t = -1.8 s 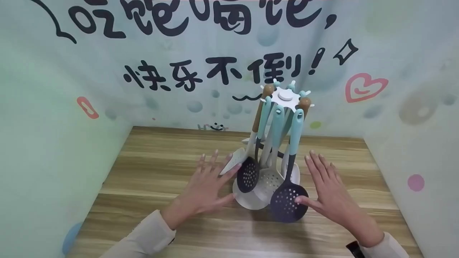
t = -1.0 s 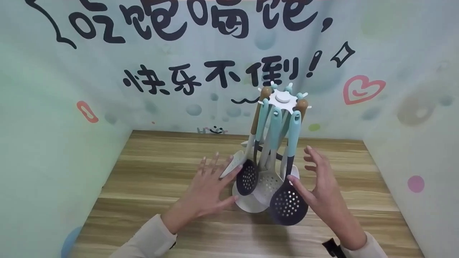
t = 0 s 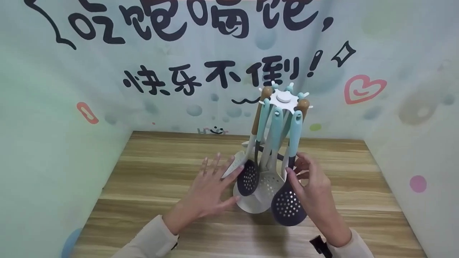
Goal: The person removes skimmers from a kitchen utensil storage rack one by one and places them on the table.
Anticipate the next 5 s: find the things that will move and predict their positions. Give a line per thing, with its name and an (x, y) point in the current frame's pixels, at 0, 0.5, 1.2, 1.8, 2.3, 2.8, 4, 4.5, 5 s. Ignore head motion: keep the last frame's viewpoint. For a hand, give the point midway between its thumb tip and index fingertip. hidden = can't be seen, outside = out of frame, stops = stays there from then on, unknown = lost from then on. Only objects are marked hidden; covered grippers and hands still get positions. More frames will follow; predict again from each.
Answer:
black skimmer with teal handle: (290, 171) (291, 171) (298, 171) (314, 175) (319, 176) (315, 179) (308, 179) (304, 181) (304, 180)
right hand: (292, 158) (293, 157) (299, 159) (317, 162) (322, 161) (318, 161) (304, 163) (296, 170) unknown

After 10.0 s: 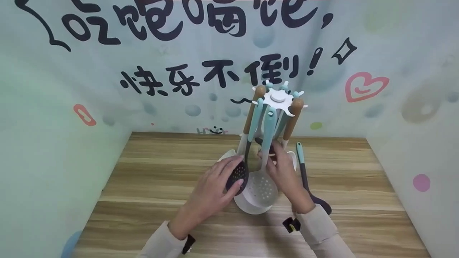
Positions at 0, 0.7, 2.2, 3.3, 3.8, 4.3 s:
white skimmer with teal handle: (264, 161) (263, 162) (265, 166) (222, 173) (208, 170) (209, 171)
left hand: (242, 164) (260, 158) (269, 161) (225, 166) (207, 161) (208, 160)

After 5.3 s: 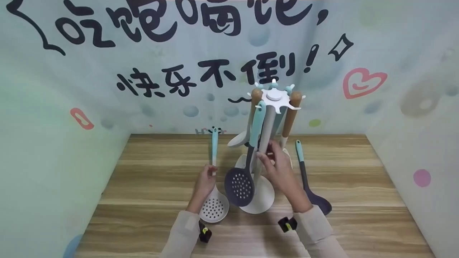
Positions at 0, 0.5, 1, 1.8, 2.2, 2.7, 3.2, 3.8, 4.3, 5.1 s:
black skimmer with teal handle: (250, 156) (250, 156) (250, 156) (250, 156) (250, 156) (250, 156) (249, 156) (249, 161) (246, 159) (230, 158)
left hand: (214, 167) (216, 169) (218, 171) (219, 168) (225, 154) (243, 147) (248, 150) (251, 155) (247, 154) (231, 152)

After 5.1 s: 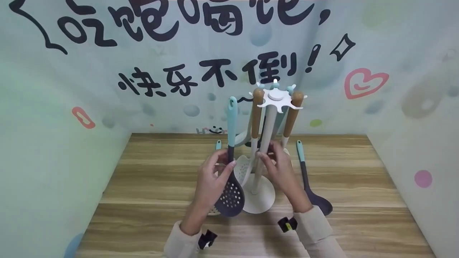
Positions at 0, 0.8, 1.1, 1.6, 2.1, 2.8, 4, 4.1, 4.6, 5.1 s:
black skimmer with teal handle: (231, 158) (201, 159) (192, 160) (183, 165) (181, 167) (187, 171) (193, 178) stops
left hand: (232, 152) (202, 151) (192, 152) (183, 155) (180, 155) (188, 163) (198, 170) (198, 171) (198, 164) (209, 153)

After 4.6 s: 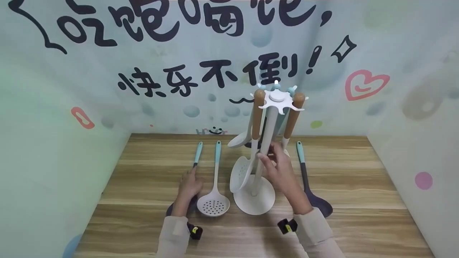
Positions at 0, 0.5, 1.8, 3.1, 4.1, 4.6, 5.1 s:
white skimmer with wooden handle: (254, 146) (254, 146) (254, 147) (251, 150) (232, 153) (212, 150) (195, 153)
left hand: (198, 165) (208, 154) (250, 138) (252, 140) (231, 142) (211, 140) (194, 143)

